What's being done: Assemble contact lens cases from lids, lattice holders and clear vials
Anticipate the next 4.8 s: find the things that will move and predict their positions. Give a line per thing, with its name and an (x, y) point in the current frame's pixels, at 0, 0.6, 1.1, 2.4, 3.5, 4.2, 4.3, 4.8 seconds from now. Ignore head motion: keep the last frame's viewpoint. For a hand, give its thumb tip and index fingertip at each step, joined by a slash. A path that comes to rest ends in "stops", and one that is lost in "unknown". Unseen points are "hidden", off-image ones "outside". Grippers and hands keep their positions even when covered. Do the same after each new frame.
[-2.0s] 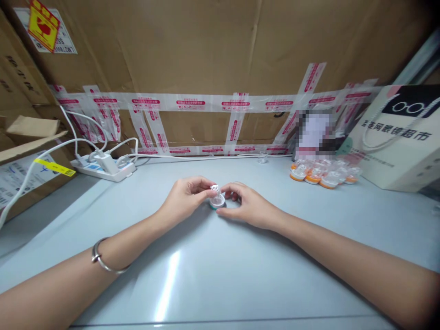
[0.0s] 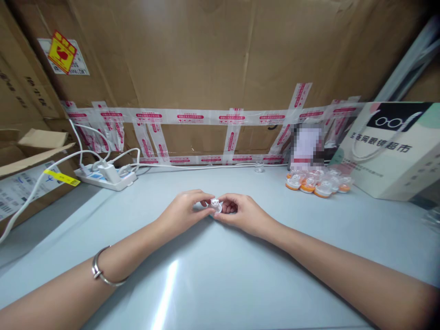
white lattice lens holder: (215, 203) (216, 207) (217, 184) (221, 189) (211, 172) (210, 174) stops
white and teal lid: (217, 209) (215, 212) (213, 197) (215, 204) (215, 188) (215, 190) stops
clear plastic vial: (259, 167) (259, 168) (237, 160) (218, 187) (209, 170) stops
left hand: (214, 210)/(217, 201) (221, 221)/(215, 208) (218, 203)/(221, 197) (224, 209)/(227, 211) (215, 189)/(224, 182) (216, 187)/(226, 193) (217, 188)/(227, 195) (216, 189)/(226, 191)
right hand: (215, 218)/(213, 207) (253, 172)/(255, 160) (241, 155)/(235, 148) (222, 196)/(220, 182) (220, 192)/(206, 193) (228, 189)/(209, 195) stops

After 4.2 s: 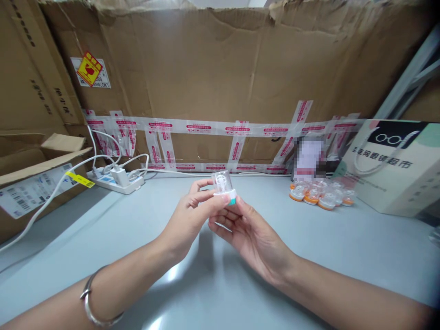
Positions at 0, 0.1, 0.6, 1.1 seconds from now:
white lattice lens holder: (221, 182) (222, 182) (222, 184) (219, 200)
white and teal lid: (225, 197) (226, 197) (226, 199) (220, 207)
clear plastic vial: (222, 182) (223, 182) (222, 182) (219, 200)
left hand: (226, 194)/(235, 200) (227, 195)/(236, 202) (226, 196)/(235, 198) (226, 211)/(225, 207)
right hand: (238, 197)/(220, 202) (238, 195)/(219, 201) (239, 195)/(221, 202) (225, 206)/(216, 217)

